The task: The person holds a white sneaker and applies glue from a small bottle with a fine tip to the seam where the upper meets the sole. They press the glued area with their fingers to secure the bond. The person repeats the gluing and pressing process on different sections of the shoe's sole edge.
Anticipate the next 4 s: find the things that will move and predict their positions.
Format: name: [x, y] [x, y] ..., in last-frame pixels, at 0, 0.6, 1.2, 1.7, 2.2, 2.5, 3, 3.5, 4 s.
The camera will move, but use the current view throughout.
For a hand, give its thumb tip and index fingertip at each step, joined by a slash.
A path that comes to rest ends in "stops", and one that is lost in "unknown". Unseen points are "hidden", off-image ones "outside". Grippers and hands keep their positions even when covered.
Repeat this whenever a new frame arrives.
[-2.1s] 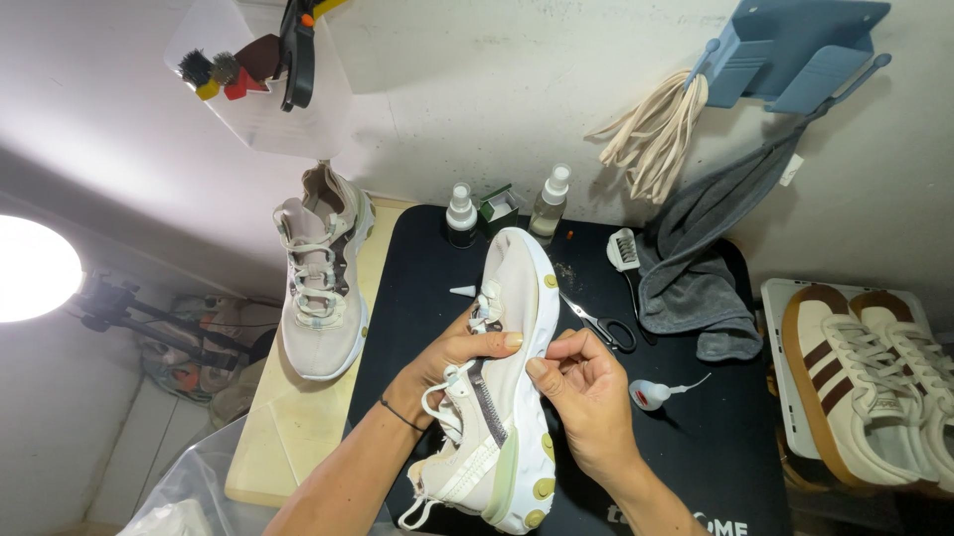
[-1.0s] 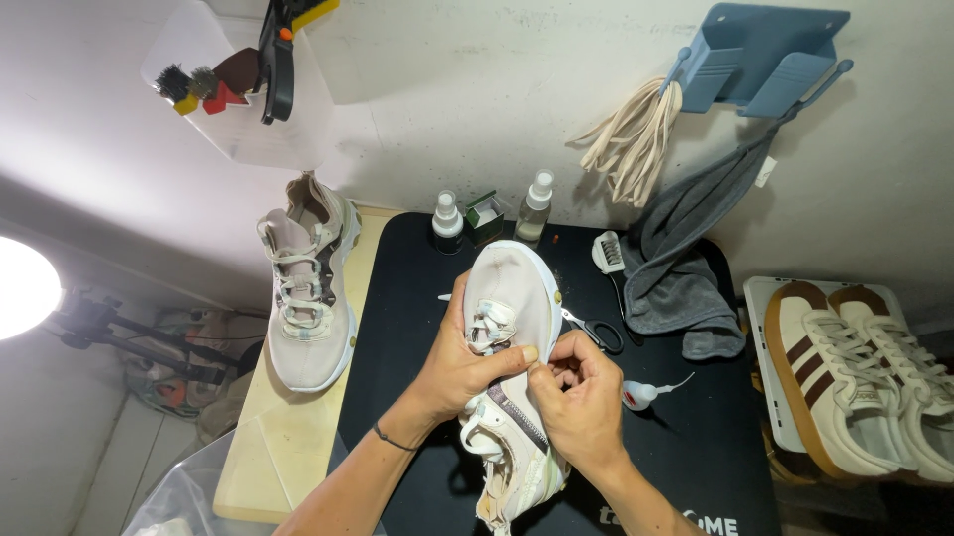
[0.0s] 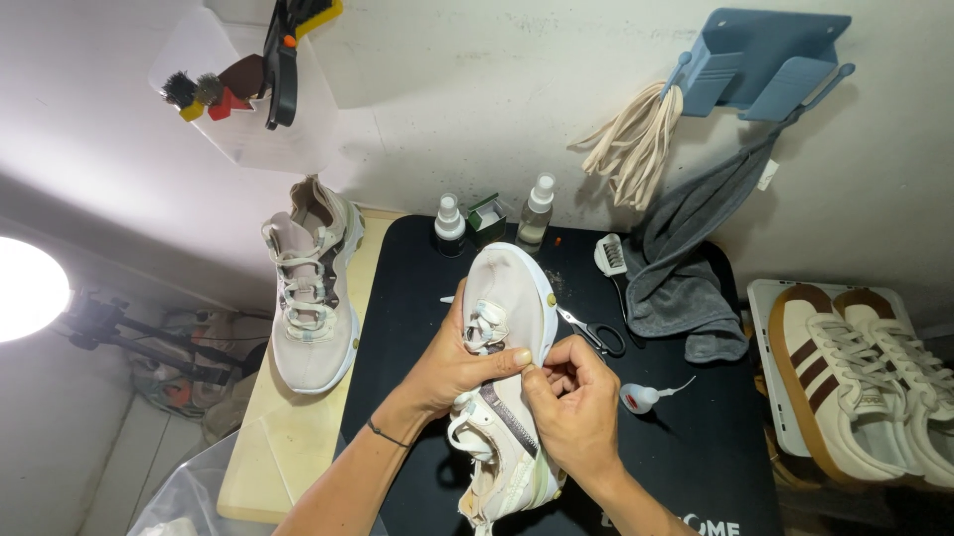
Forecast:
white and beige sneaker: [505, 383] [509, 384] [509, 386] [504, 382] [515, 360] [513, 357] [507, 353] [509, 350] [532, 342]
left hand: [526, 357]/[505, 284] [533, 359]/[512, 285] [533, 360]/[512, 290] [527, 351]/[507, 282] [541, 329]/[516, 257] [537, 329]/[520, 261] [525, 326]/[515, 253] [512, 321]/[510, 254] [465, 352]/[458, 369]
right hand: [530, 364]/[546, 380] [535, 371]/[551, 388] [537, 373]/[553, 390] [534, 365]/[548, 380] [547, 339]/[557, 358] [541, 341]/[551, 358] [543, 343]/[545, 345] [545, 338]/[536, 310] [578, 332]/[562, 310]

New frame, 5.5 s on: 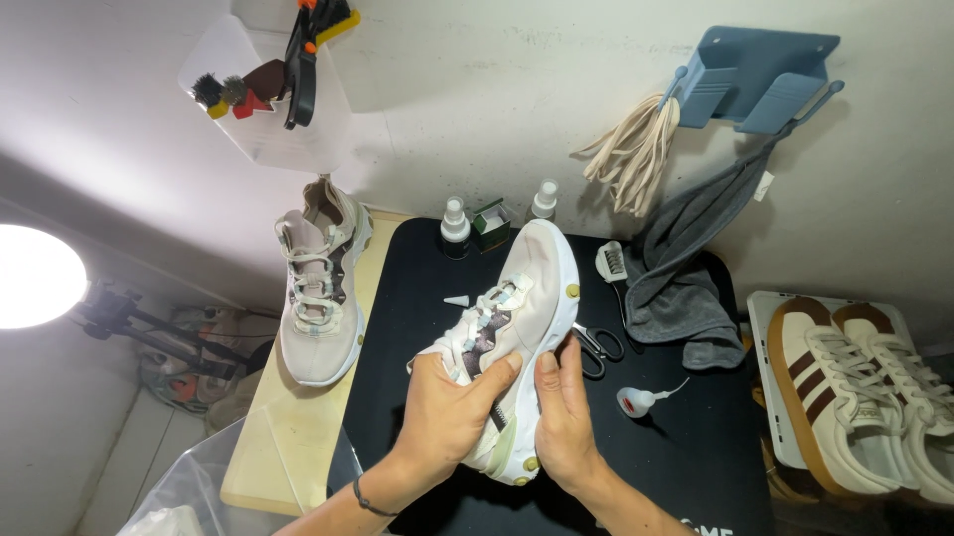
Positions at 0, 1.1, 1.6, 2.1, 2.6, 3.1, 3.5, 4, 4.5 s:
left hand: [520, 356]/[519, 327] [502, 346]/[511, 319] [500, 353]/[511, 332] [510, 360]/[511, 340] [512, 364]/[513, 343] [510, 353]/[508, 331] [513, 357]/[518, 332] [509, 360]/[513, 329] [517, 356]/[519, 328]
right hand: [544, 353]/[545, 308] [534, 355]/[533, 303] [527, 363]/[538, 324] [524, 364]/[539, 314] [525, 367]/[538, 317] [526, 360]/[540, 314] [526, 363]/[541, 314] [522, 365]/[538, 314] [528, 360]/[545, 310]

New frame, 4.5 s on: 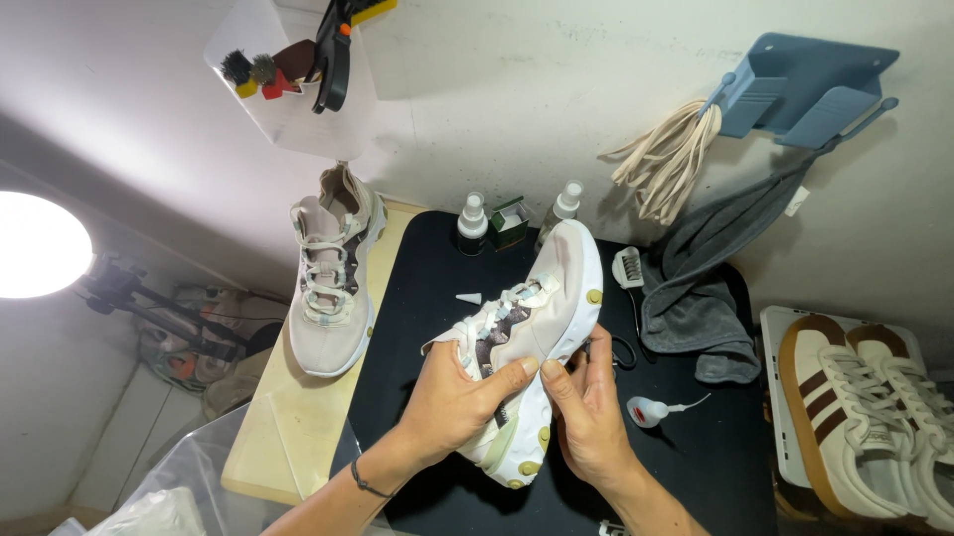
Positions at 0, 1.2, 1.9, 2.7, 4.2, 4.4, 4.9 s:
white and beige sneaker: [522, 354] [493, 361] [503, 364] [496, 364] [491, 370] stops
small glue bottle with fine tip: [647, 411] [647, 411] [647, 411] [632, 431] [699, 420] [683, 418] [669, 415]
left hand: [540, 361]/[541, 332] [510, 386]/[510, 360] [526, 380]/[508, 384] [514, 370]/[462, 379] [509, 375]/[518, 356] stops
right hand: [547, 365]/[564, 314] [516, 392]/[497, 358] [565, 456]/[557, 460] [616, 435]/[624, 429] [698, 422]/[698, 410] [681, 420]/[685, 407] [666, 418]/[672, 404]

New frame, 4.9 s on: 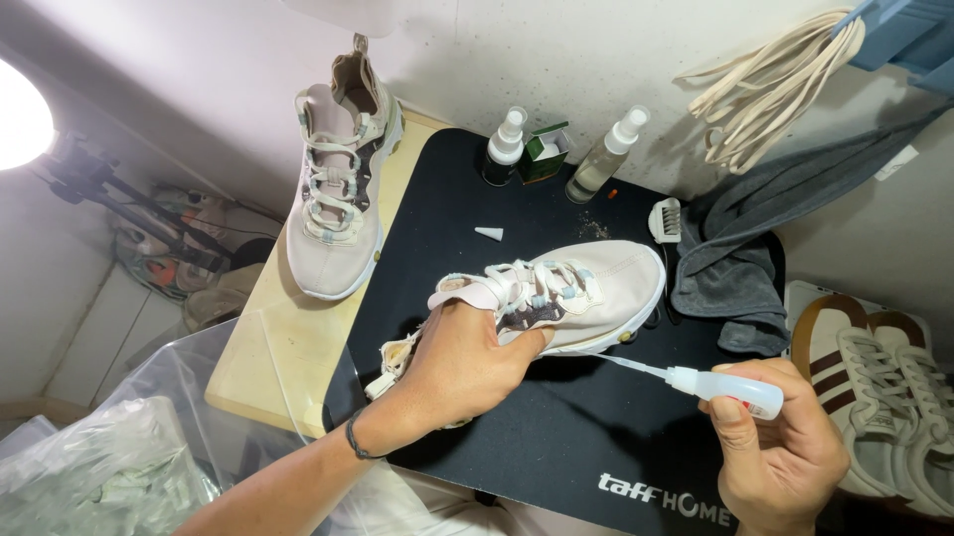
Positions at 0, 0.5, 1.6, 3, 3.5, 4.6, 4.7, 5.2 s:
small glue bottle with fine tip: [732, 390] [724, 384] [726, 375] stops
right hand: [716, 391]/[722, 376] [712, 387]/[713, 371] [718, 376]/[718, 364] stops

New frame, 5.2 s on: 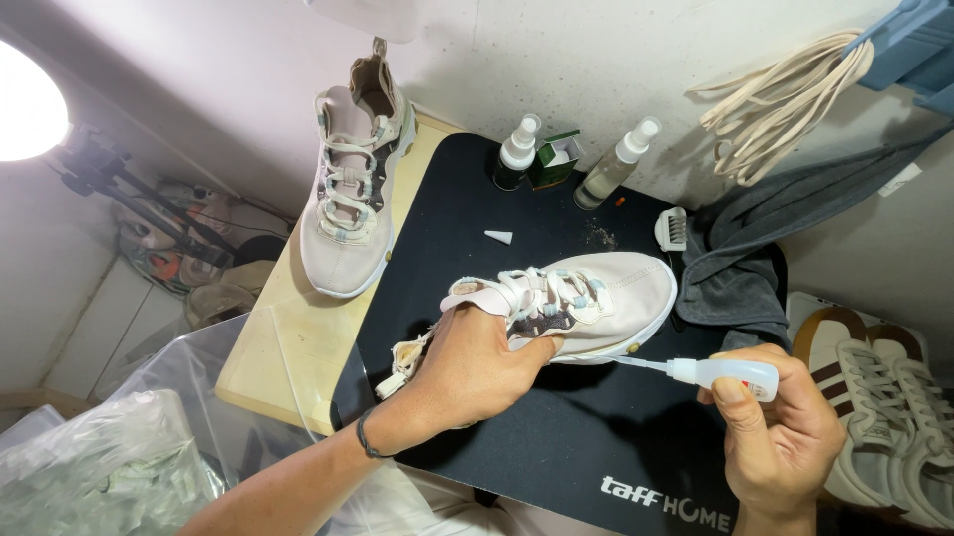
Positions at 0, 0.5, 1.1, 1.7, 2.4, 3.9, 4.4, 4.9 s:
small glue bottle with fine tip: [730, 375] [728, 377] [726, 375] [730, 376] [737, 376] [737, 377] [750, 389] [674, 363]
left hand: [554, 335]/[563, 313] [553, 337]/[558, 323] [553, 337]/[560, 317] [555, 336]/[543, 333] [554, 339]/[551, 330] [552, 337]/[552, 330] [543, 325]/[556, 293] [555, 317]/[554, 276]
right hand: [722, 378]/[719, 371] [720, 377]/[719, 371] [717, 377]/[716, 371] [722, 378]/[721, 372] [727, 377]/[726, 368] [728, 377]/[727, 368] [753, 402]/[750, 389] [663, 370]/[678, 359]

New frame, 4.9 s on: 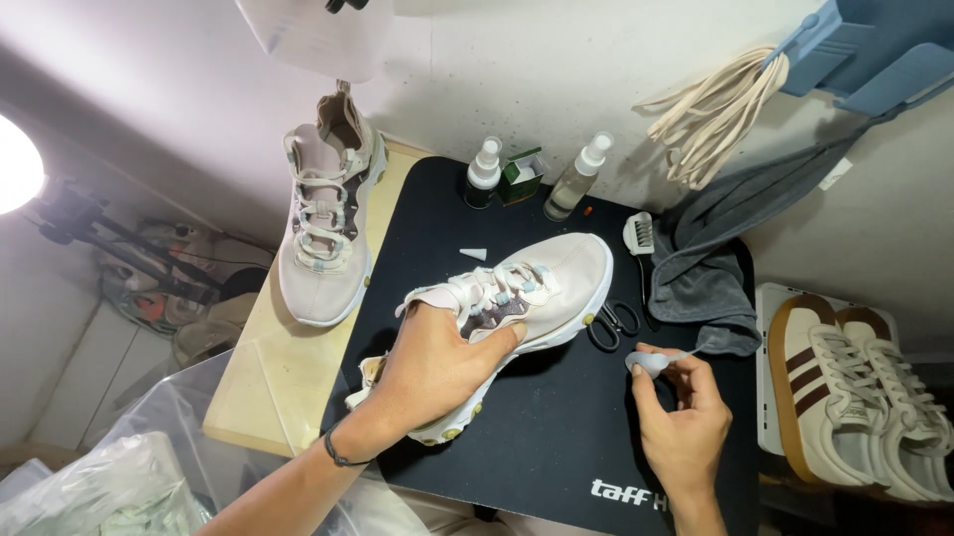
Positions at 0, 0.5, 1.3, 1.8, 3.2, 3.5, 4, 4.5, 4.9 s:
white and beige sneaker: [489, 331] [486, 340] [514, 372] [514, 377] [522, 376] [521, 377] [527, 379] [521, 377] [519, 382]
left hand: [522, 328]/[521, 288] [514, 330]/[525, 296] [539, 358]/[545, 334] [539, 355]/[544, 332] [532, 372]/[559, 359] [531, 375]/[558, 356] [534, 372]/[558, 363] [559, 387]/[555, 344] [560, 383]/[557, 337]
right hand: [638, 369]/[651, 357] [594, 397]/[593, 407] [559, 382]/[571, 311] [559, 383]/[567, 312] [566, 381]/[572, 314] [564, 383]/[571, 314] [567, 382]/[575, 313] [561, 382]/[573, 313] [556, 384]/[573, 313]

